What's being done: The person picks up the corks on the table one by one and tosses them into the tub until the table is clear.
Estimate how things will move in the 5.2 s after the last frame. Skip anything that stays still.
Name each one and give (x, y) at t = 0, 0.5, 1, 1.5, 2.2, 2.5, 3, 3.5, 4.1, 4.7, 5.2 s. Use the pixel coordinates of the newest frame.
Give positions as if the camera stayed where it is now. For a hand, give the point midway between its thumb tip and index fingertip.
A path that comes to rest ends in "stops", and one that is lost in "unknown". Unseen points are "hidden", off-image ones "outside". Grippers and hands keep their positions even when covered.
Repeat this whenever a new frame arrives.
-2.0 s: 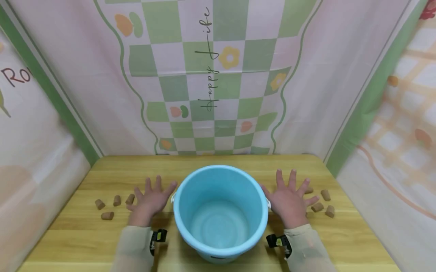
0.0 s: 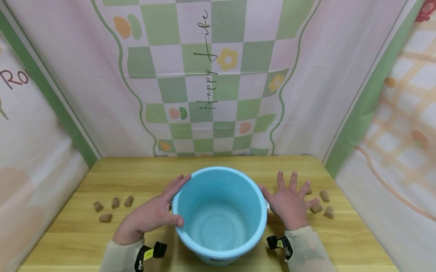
right hand: (280, 180) (281, 179) (282, 179) (285, 179) (293, 177) (297, 175) (305, 170) (314, 165) (332, 165) (347, 166) (356, 167)

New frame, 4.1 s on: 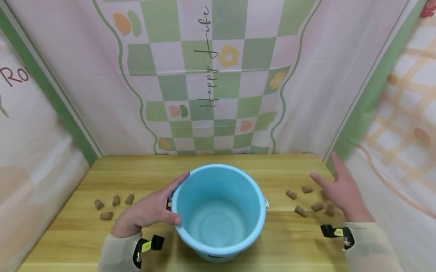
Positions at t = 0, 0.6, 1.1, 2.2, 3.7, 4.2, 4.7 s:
right hand: (333, 164) (349, 164) (357, 165) (362, 171) (351, 192) (343, 201) (342, 203)

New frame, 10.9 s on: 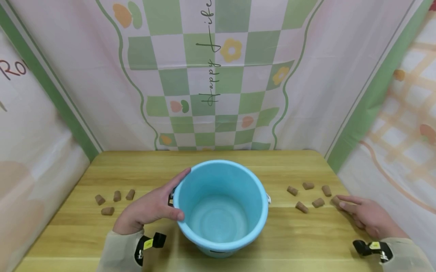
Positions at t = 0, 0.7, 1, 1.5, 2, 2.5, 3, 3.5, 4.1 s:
brown tapered cork: (337, 202) (336, 202) (337, 202) (338, 201) (339, 198) (338, 189) (336, 184) (330, 175) (309, 169)
right hand: (347, 199) (346, 199) (347, 199) (349, 198) (350, 197) (350, 187) (347, 184) (341, 174) (320, 167)

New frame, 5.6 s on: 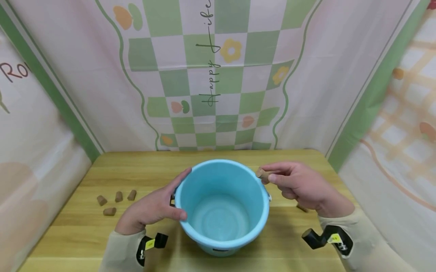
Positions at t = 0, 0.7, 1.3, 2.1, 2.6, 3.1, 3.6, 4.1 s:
brown tapered cork: (262, 175) (254, 179) (249, 179) (248, 179) (248, 180) (204, 212) stops
right hand: (274, 173) (265, 176) (260, 177) (259, 177) (259, 176) stops

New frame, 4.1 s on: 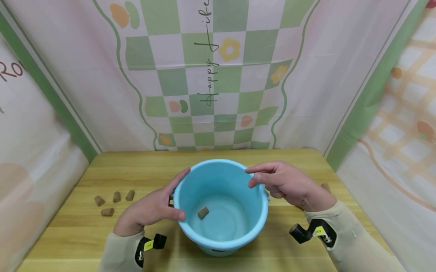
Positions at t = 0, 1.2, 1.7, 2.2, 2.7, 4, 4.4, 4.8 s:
right hand: (260, 174) (316, 158) (336, 156) (342, 164) (338, 173) (338, 184) stops

